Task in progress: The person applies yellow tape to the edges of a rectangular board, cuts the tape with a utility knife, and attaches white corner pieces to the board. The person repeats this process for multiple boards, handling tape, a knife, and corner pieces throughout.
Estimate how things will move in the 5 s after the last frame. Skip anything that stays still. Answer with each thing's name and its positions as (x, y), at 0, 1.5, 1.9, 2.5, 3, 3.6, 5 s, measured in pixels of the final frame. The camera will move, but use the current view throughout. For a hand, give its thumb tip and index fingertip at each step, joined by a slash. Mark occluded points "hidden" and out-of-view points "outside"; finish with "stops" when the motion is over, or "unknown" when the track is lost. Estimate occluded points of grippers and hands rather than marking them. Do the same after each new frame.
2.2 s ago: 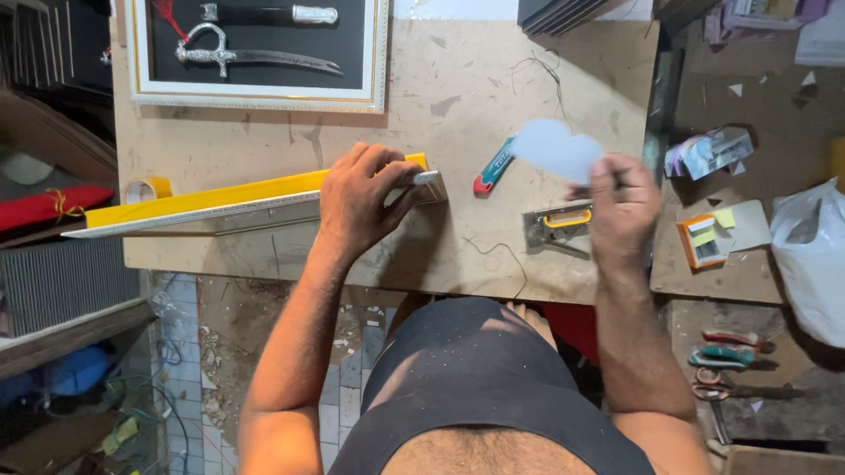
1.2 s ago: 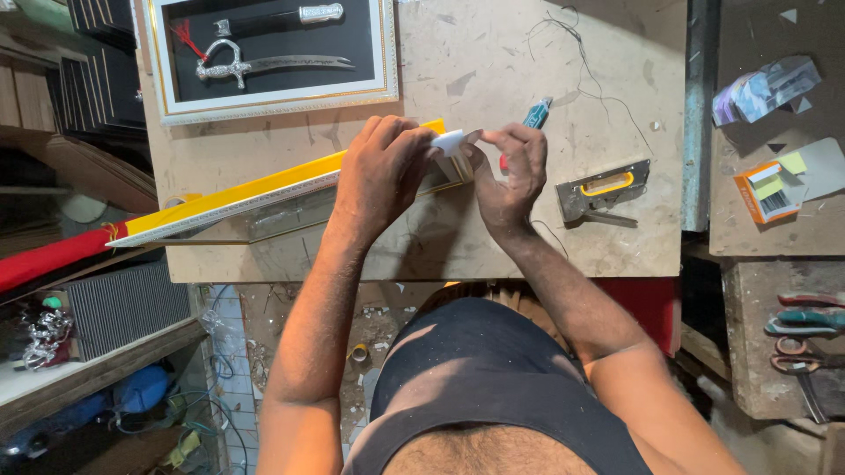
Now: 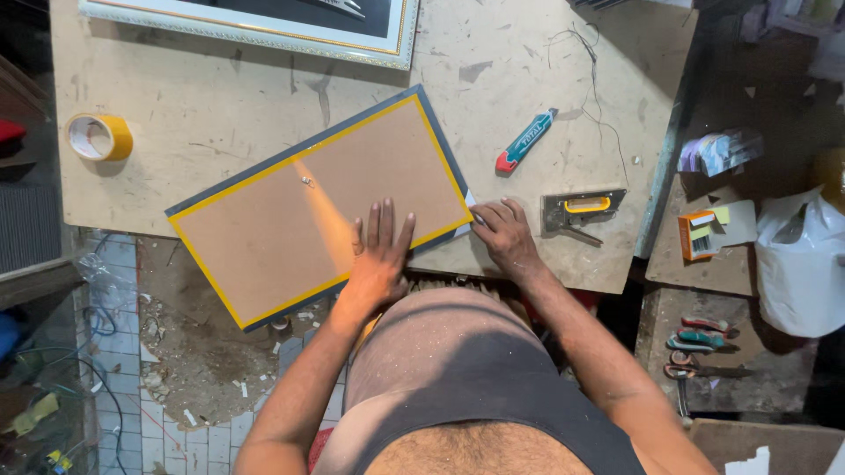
yellow-taped picture frame: (319, 207) (301, 206) (308, 210) (256, 307) (254, 308) (174, 447) outside
staple gun with yellow handle: (582, 212) (470, 222) (517, 230) (535, 281) stops
white paper corner piece: (466, 215) (469, 205) (465, 218) (438, 217) (406, 214) hidden hidden
white paper corner piece: hidden hidden hidden hidden hidden (697, 180) (489, 438)
left hand: (404, 268)/(413, 216) (463, 224)/(464, 202) (275, 230)/(210, 221) (171, 352)/(142, 340) (225, 307)/(181, 296) (395, 365)/(339, 367) outside/(453, 471)
right hand: (483, 229)/(475, 223) (472, 231)/(492, 232) (480, 241)/(505, 216) (434, 243)/(419, 205) (647, 183)/(683, 167) (702, 178)/(718, 185) (469, 470)/(481, 391)

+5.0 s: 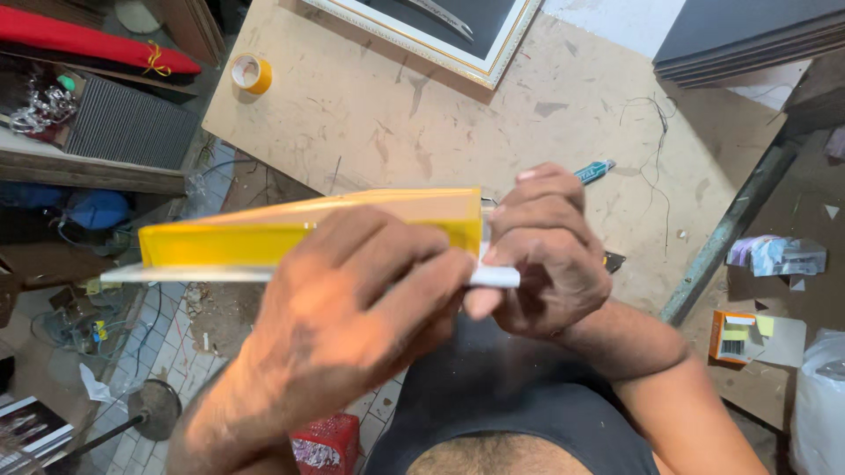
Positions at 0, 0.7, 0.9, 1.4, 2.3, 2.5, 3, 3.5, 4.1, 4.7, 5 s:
yellow-taped picture frame: (310, 237) (354, 194) (359, 184) (350, 177) (362, 181) (352, 177) (338, 162) (375, 153) (377, 164) (446, 178) (448, 178)
staple gun with yellow handle: (613, 261) (613, 261) (613, 261) (570, 244) (528, 246) (544, 239) (607, 249) stops
white paper corner piece: (494, 273) (463, 255) (474, 235) (474, 226) (476, 224) (465, 221) (476, 218) (491, 214) hidden hidden hidden
white paper corner piece: hidden hidden hidden hidden hidden hidden hidden (752, 241) (733, 219) (578, 208) (582, 200)
left hand: (447, 303)/(460, 262) (437, 281)/(448, 247) (458, 256)/(466, 226) (475, 242)/(467, 226) (475, 238)/(469, 218) (434, 225)/(406, 196) (343, 204)/(321, 202) (367, 156)/(351, 152) (512, 237)/(518, 214) (574, 212)/(584, 181) (563, 204)/(578, 191)
right hand: (468, 301)/(497, 252) (484, 270)/(477, 264) (490, 253)/(485, 246) (514, 252)/(518, 219) (488, 246)/(508, 243) (496, 246)/(524, 232) (473, 241)/(457, 215) (712, 237)/(770, 232) (758, 255)/(756, 253) (582, 225)/(592, 219) (585, 219)/(600, 214)

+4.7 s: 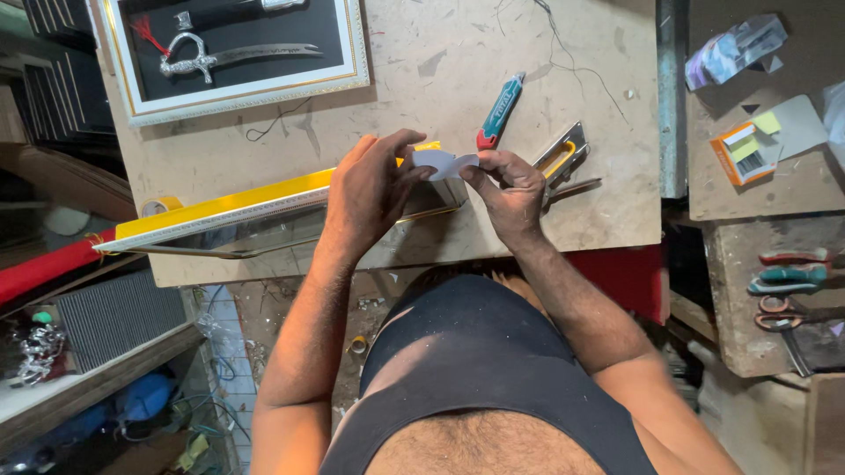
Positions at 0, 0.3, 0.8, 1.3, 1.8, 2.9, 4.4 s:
yellow-taped picture frame: (277, 208) (280, 207) (279, 243) (322, 261) (341, 239) (335, 235) (200, 319)
staple gun with yellow handle: (560, 161) (560, 161) (560, 161) (560, 161) (560, 161) (499, 228) (429, 233)
white paper corner piece: hidden hidden hidden (423, 156) (406, 125) (411, 115) hidden
white paper corner piece: (442, 164) (438, 155) (454, 208) (466, 254) (473, 220) (482, 213) (321, 217)
left hand: (428, 174)/(415, 141) (416, 170)/(417, 152) (432, 234)/(433, 203) (350, 301)/(348, 269) (457, 263)/(447, 209) (479, 228)/(473, 211) (225, 392)/(182, 381)
right hand: (467, 174)/(473, 163) (460, 169)/(471, 157) (441, 223)/(460, 200) (475, 257)/(476, 252) (484, 230)/(477, 226) (494, 239)/(514, 236) (423, 185)/(416, 148)

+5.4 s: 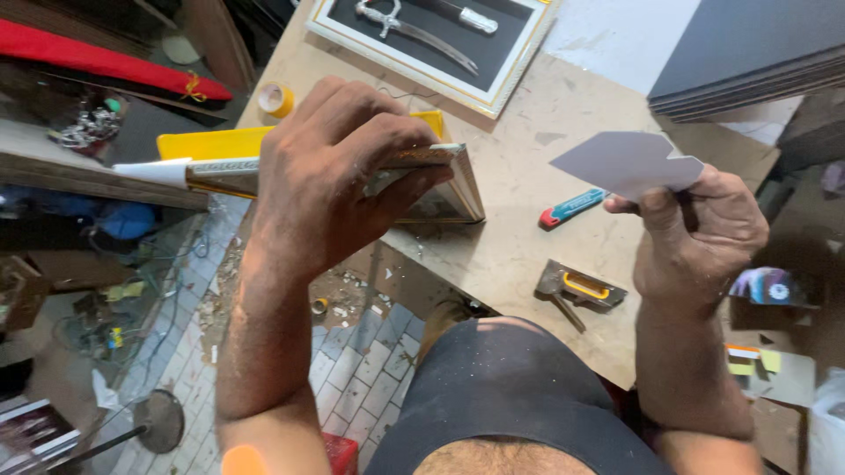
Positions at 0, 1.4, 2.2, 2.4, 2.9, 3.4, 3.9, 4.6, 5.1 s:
yellow-taped picture frame: (304, 165) (412, 284) (356, 208) (343, 186) (335, 185) (335, 183) (342, 176) (361, 172) (383, 140)
staple gun with yellow handle: (581, 288) (581, 288) (581, 288) (581, 288) (581, 288) (433, 239) (404, 233) (591, 219) (591, 219)
white paper corner piece: (156, 172) (233, 420) (322, 346) (353, 307) (351, 296) (346, 292) (350, 288) (377, 299) (424, 274)
white paper corner piece: hidden hidden (257, 155) (246, 138) hidden hidden hidden (261, 128) (260, 70)
white paper corner piece: hidden (501, 180) (349, 96) (335, 78) hidden hidden hidden (352, 63) hidden
white paper corner piece: (627, 164) (484, 381) (475, 271) (452, 240) (441, 232) (439, 231) (443, 225) (470, 235) (501, 216)
left hand: (447, 174)/(423, 133) (394, 386)/(400, 326) (407, 301)/(414, 262) (421, 262)/(431, 232) (442, 247)/(435, 226) (439, 242)/(432, 227) (441, 240)/(436, 226) (333, 195)/(298, 190) (368, 178)/(372, 177)
right hand: (654, 195)/(663, 184) (516, 420)/(510, 356) (486, 277)/(488, 265) (467, 254)/(461, 247) (471, 257)/(457, 234) (477, 261)/(494, 253) (452, 251)/(475, 252) (513, 309)/(535, 309) (451, 371)/(466, 374)

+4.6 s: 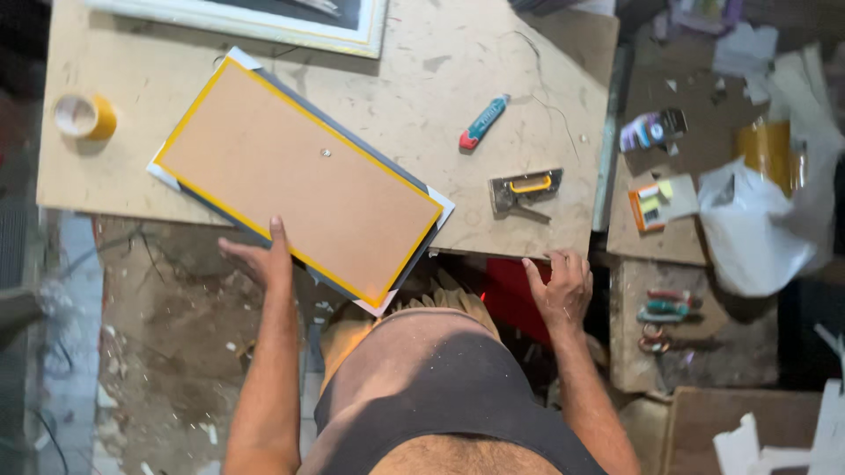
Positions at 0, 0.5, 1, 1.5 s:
yellow-taped picture frame: (301, 181) (326, 137) (446, 243) (474, 339)
white paper corner piece: (376, 307) (420, 264) (442, 376) hidden
white paper corner piece: (158, 172) (145, 96) (432, 120) hidden
white paper corner piece: (444, 206) (473, 176) hidden hidden
left hand: (281, 219)/(235, 229) (326, 186)/(327, 183) (427, 227)/(417, 232) (385, 255)/(386, 263)
right hand: (524, 262)/(546, 254) (485, 345)/(500, 341) (487, 341)/(513, 312) (479, 351)/(484, 360)

